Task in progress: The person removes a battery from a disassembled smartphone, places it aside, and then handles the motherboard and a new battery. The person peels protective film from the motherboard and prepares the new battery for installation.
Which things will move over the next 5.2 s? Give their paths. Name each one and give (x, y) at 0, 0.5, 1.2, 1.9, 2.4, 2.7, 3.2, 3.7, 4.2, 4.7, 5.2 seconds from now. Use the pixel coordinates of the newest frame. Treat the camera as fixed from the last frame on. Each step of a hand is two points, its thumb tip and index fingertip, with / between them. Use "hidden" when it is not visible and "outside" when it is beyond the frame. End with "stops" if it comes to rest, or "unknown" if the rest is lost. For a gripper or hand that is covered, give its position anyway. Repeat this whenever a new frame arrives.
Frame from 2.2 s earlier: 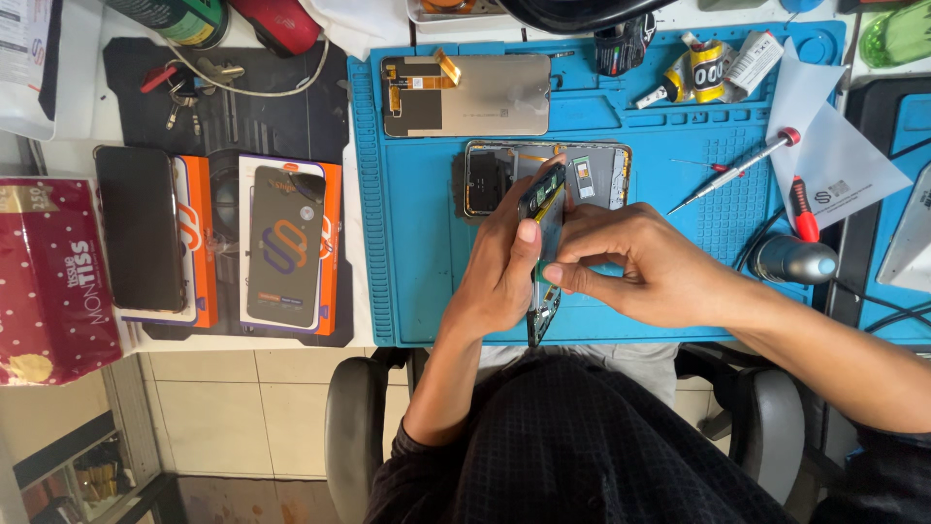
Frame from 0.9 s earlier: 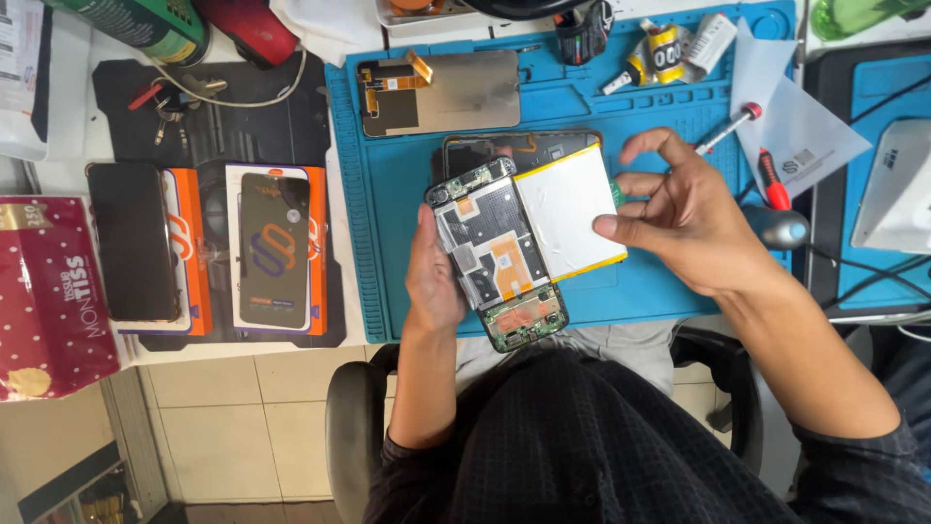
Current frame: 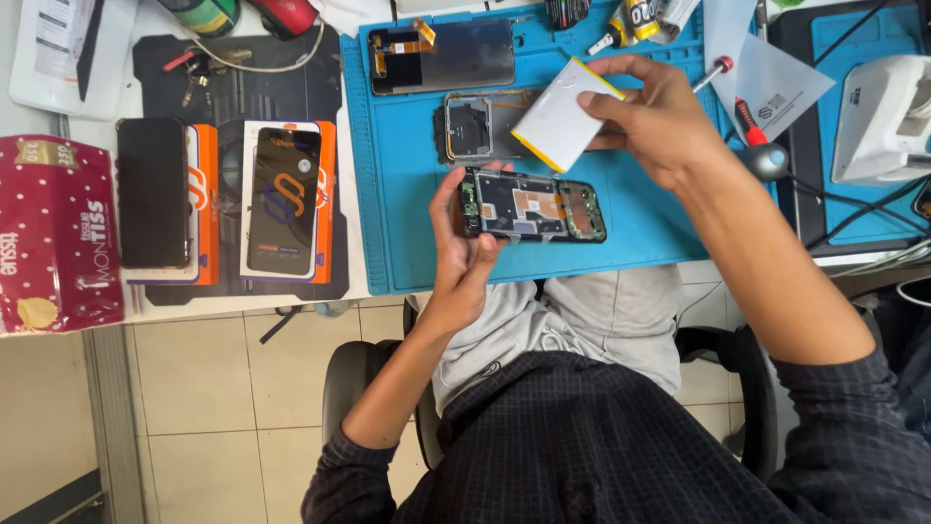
phone chassis with exposed motherboard: (532, 207) (545, 214) (548, 213) (549, 204) (564, 192) (575, 199) (527, 137) (535, 137) (510, 153) stops
silver battery with yellow edges: (567, 115) (557, 113) (542, 96) (551, 78) stops
left hand: (494, 237)/(463, 168) (518, 264)/(482, 168) (507, 265)/(486, 187) (510, 261)/(505, 177) (508, 268)/(505, 197) (502, 204)/(553, 180) (501, 181)/(498, 137) (523, 198)/(493, 117) (515, 184)/(490, 145) (511, 179)/(496, 149) (519, 197)/(497, 138)
right hand: (584, 99)/(585, 73) (568, 121)/(584, 67) (564, 157)/(592, 69) (595, 254)/(600, 156) (625, 222)/(626, 118) (638, 199)/(610, 75) (582, 203)/(600, 127) (609, 180)/(627, 128) (576, 217)/(586, 172) (574, 217)/(579, 181) (578, 211)/(578, 186)

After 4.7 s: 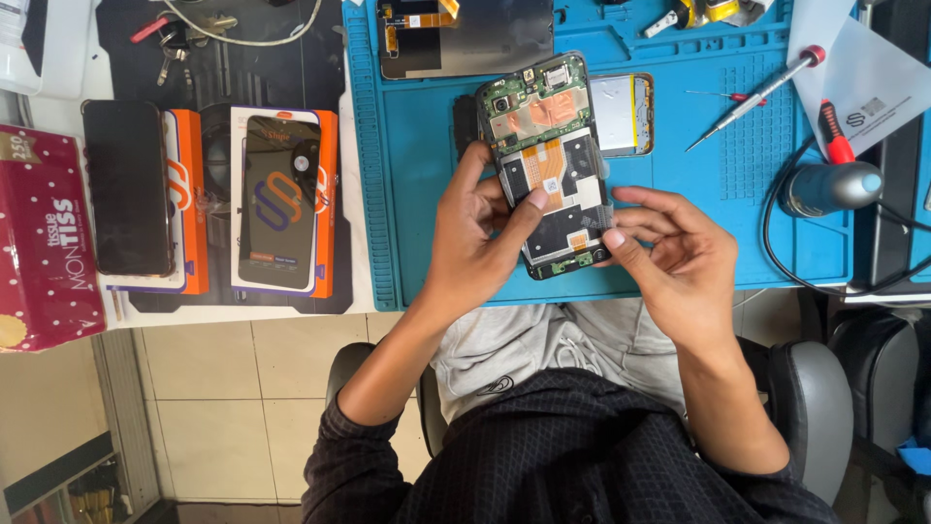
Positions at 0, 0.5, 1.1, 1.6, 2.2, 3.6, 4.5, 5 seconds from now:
phone chassis with exposed motherboard: (548, 166) (548, 163) (584, 190) (578, 228) (577, 223) (549, 197) stops
translucent plastic sleeve with logo: (858, 79) (858, 79) (858, 79) (858, 79) (858, 79) (858, 79) outside (795, 69)
left hand: (541, 194)/(524, 157) (549, 214)/(526, 143) (547, 263)/(544, 185) (527, 268)/(537, 167) (531, 264)/(526, 185) outside (548, 368)/(580, 365) (563, 331)/(565, 333)
right hand: (610, 235)/(617, 193) (615, 229)/(615, 197) (662, 209)/(685, 146) (656, 201)/(655, 140) (704, 216)/(719, 149) outside (906, 17)/outside outside

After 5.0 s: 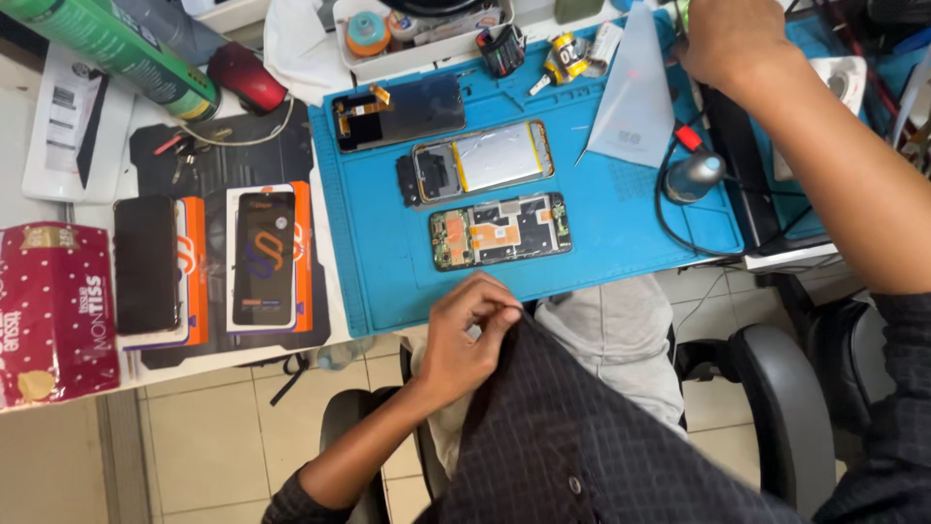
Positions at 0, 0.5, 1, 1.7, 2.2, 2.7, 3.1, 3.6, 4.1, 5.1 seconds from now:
silver metal craft knife: hidden hidden hidden (567, 262) (548, 302) (549, 261) (514, 263) (539, 257) (566, 247) (542, 287)
left hand: (534, 344)/(536, 347) (561, 403)/(560, 407) (543, 376)/(542, 357) (461, 280)/(437, 184) (469, 279)/(453, 197) (480, 284)/(463, 204) (478, 286)/(461, 210) stops
right hand: (672, 49)/(697, 42) (696, 13)/(701, 9) outside/(739, 9) (546, 269)/(556, 220) (533, 306)/(556, 236) (538, 266)/(533, 230) (524, 272)/(500, 230) (549, 268)/(528, 222) (569, 251)/(557, 201) (536, 289)/(521, 247)

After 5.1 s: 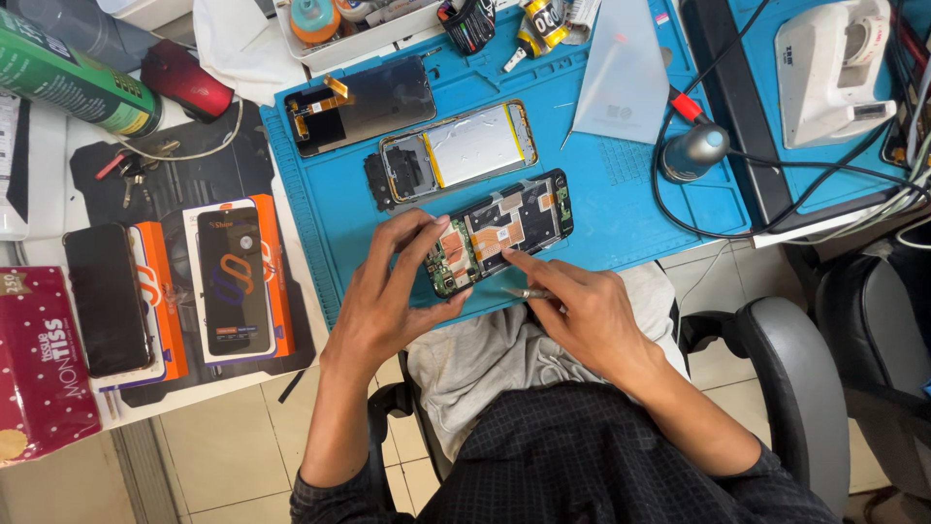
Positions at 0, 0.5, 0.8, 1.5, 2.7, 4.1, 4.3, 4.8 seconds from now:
silver metal craft knife: (538, 294) (595, 253) (628, 196) (677, 28) (685, 90) stops
left hand: (469, 297)/(445, 221) (471, 295)/(440, 213) (462, 297)/(427, 202) (466, 289)/(438, 214) (502, 280)/(491, 255) (488, 258)/(478, 255) (504, 265)/(484, 257) (506, 267)/(487, 263)
right hand: (533, 293)/(513, 250) (559, 262)/(564, 225) (628, 207)/(617, 170) (670, 71)/(701, 19) (547, 268)/(535, 241) (552, 232)/(548, 222) (546, 235)/(545, 222) (538, 259)/(523, 229)

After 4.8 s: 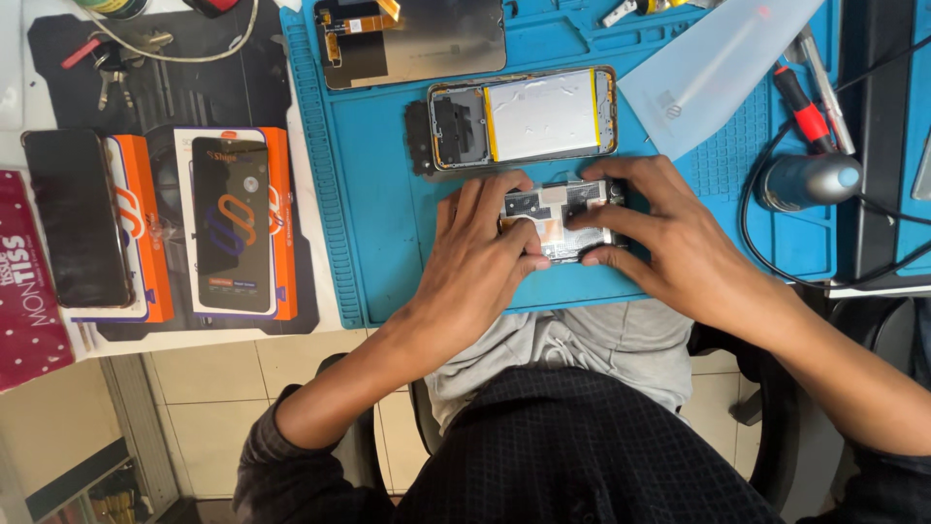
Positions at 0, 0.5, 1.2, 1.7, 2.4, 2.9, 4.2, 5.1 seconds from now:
left hand: (547, 267)/(525, 257) (531, 260)/(538, 233) (550, 263)/(533, 248) (530, 256)/(545, 229) (524, 249)/(530, 239) (523, 249)/(529, 242) (532, 275)/(512, 207) (521, 271)/(503, 190)
right hand: (587, 266)/(577, 227) (589, 259)/(573, 232) (588, 250)/(582, 237) (604, 248)/(593, 223) (592, 241)/(594, 225) (590, 240)/(581, 221) (544, 272)/(534, 252) (566, 233)/(576, 223)

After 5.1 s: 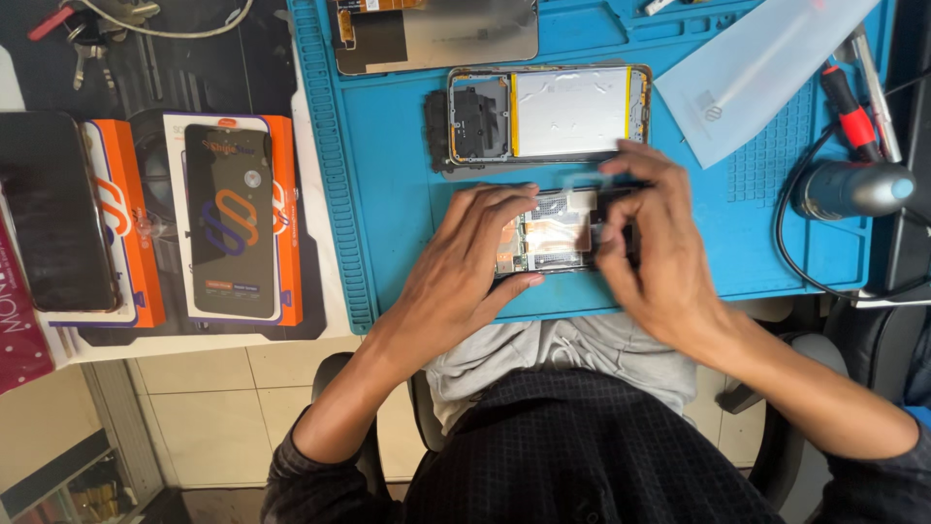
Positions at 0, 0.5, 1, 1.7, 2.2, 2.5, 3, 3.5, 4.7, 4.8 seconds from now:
phone chassis with exposed motherboard: (554, 230) (553, 240) (560, 234) (561, 235) (560, 238) (562, 237) (575, 235) (570, 234) (561, 233) (561, 233)
left hand: (544, 285)/(531, 199) (546, 288)/(533, 200) (548, 289)/(536, 206) (548, 287)/(533, 205) (551, 295)/(537, 219) (552, 300)/(547, 242) (562, 272)/(555, 256) (559, 266)/(554, 250) (559, 282)/(555, 256) (559, 282)/(560, 258)
right hand: (592, 245)/(604, 235) (547, 282)/(553, 265) (553, 255)/(562, 246) (561, 240)/(564, 243) (572, 269)/(569, 254) (581, 276)/(579, 262) (589, 280)/(576, 261) (578, 264)/(582, 253) (567, 256)/(577, 230) (566, 257)/(576, 231)

